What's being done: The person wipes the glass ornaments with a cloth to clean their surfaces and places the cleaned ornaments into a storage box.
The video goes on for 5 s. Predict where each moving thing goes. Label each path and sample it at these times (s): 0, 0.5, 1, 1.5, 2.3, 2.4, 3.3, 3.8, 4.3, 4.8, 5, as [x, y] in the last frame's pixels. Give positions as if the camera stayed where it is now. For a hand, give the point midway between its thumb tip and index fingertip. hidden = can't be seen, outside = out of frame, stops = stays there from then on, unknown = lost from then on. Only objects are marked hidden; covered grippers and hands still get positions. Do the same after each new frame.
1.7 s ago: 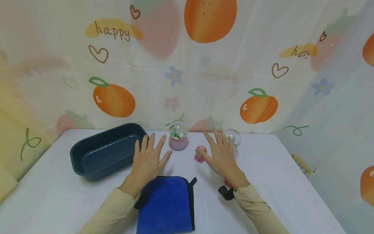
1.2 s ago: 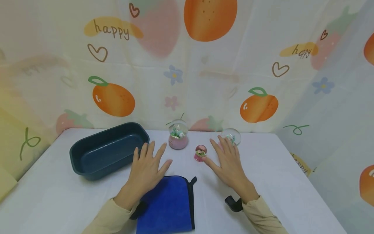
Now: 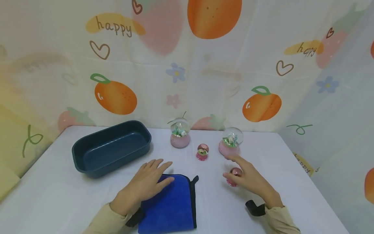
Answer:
blue cloth with black trim: [168, 204] [168, 204] [169, 204] [169, 203] [173, 191] [173, 190] [178, 171] [184, 171] [185, 174] [187, 177] [190, 178]
small snow globe with pink base: [234, 177] [234, 176] [235, 177] [234, 176] [229, 170] [228, 169] [211, 175] [202, 180] [205, 176] [205, 178] [206, 179]
left hand: [169, 170] [172, 176] [169, 181] [168, 186] [165, 170] [165, 168] [167, 162] [174, 169] [178, 170] [185, 173] [185, 172]
right hand: [221, 166] [226, 173] [228, 177] [227, 177] [222, 172] [222, 171] [209, 178] [200, 183] [200, 178] stops

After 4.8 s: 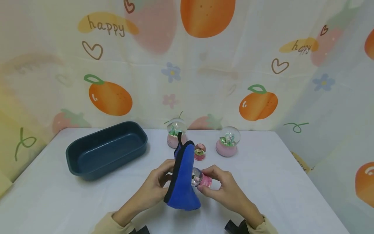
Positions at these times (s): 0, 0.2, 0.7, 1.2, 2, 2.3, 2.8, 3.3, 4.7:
left hand: [181, 174] [181, 173] [182, 181] unknown

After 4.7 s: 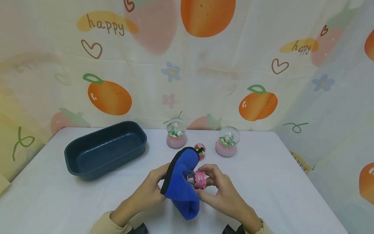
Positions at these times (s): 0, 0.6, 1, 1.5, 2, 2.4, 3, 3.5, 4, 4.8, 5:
blue cloth with black trim: [181, 183] [178, 183] [178, 184] [180, 185] [180, 189] [182, 191] stops
small snow globe with pink base: [196, 179] [197, 179] [197, 178] [194, 181] [194, 188] [194, 187] [195, 186] [195, 189] [194, 187] [195, 191] [194, 190]
left hand: [178, 178] [179, 179] [179, 178] [179, 180] [178, 181] [180, 182] [181, 187] [179, 182] [179, 184] [179, 182] [179, 181]
right hand: [194, 178] [195, 178] [194, 178] [193, 182] [192, 190] [193, 189] [191, 186] [192, 194] [192, 187] [189, 191] [189, 190]

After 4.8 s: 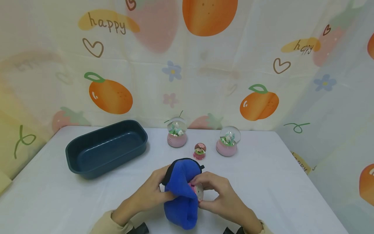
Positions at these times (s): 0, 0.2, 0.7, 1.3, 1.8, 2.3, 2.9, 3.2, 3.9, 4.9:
blue cloth with black trim: [182, 192] [181, 191] [178, 188] [179, 187] [177, 188] [178, 187] [180, 187] [181, 190] [178, 181] [179, 190]
small snow globe with pink base: [195, 190] [195, 189] [195, 185] [197, 180] [195, 184] [196, 178] [199, 175] [199, 176] [200, 179] [198, 184]
left hand: [180, 181] [180, 180] [178, 180] [179, 183] [180, 182] [180, 180] [180, 180] [182, 182] [173, 175] [179, 179]
right hand: [190, 190] [190, 190] [194, 183] [197, 180] [193, 183] [196, 176] [198, 173] [195, 175] [194, 177] [193, 182]

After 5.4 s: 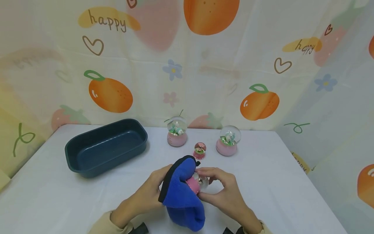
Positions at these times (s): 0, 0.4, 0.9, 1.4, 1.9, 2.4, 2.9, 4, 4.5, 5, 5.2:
blue cloth with black trim: [181, 192] [178, 190] [173, 180] [173, 179] [181, 191] [178, 187] [179, 190] stops
left hand: [180, 182] [175, 179] [170, 174] [170, 170] [181, 183] [177, 178] [181, 183] stops
right hand: [193, 181] [195, 180] [197, 177] [196, 178] [190, 187] [191, 189] [192, 180] [193, 187] stops

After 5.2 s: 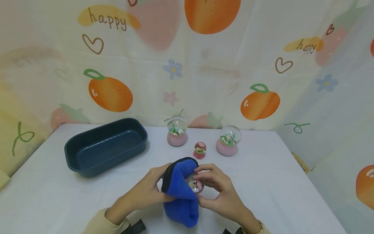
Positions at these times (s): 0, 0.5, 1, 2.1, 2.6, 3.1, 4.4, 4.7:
blue cloth with black trim: [181, 191] [181, 189] [178, 188] [180, 194] [177, 186] [165, 190] [160, 187] [158, 187]
small snow globe with pink base: [195, 184] [195, 182] [194, 185] [195, 188] [198, 188] [196, 174] [151, 138] [144, 135]
left hand: [179, 182] [177, 179] [177, 178] [178, 182] [170, 176] [159, 183] [155, 178] [155, 177]
right hand: [191, 186] [191, 181] [192, 185] [191, 192] [192, 191] [194, 175] [147, 137] [139, 133]

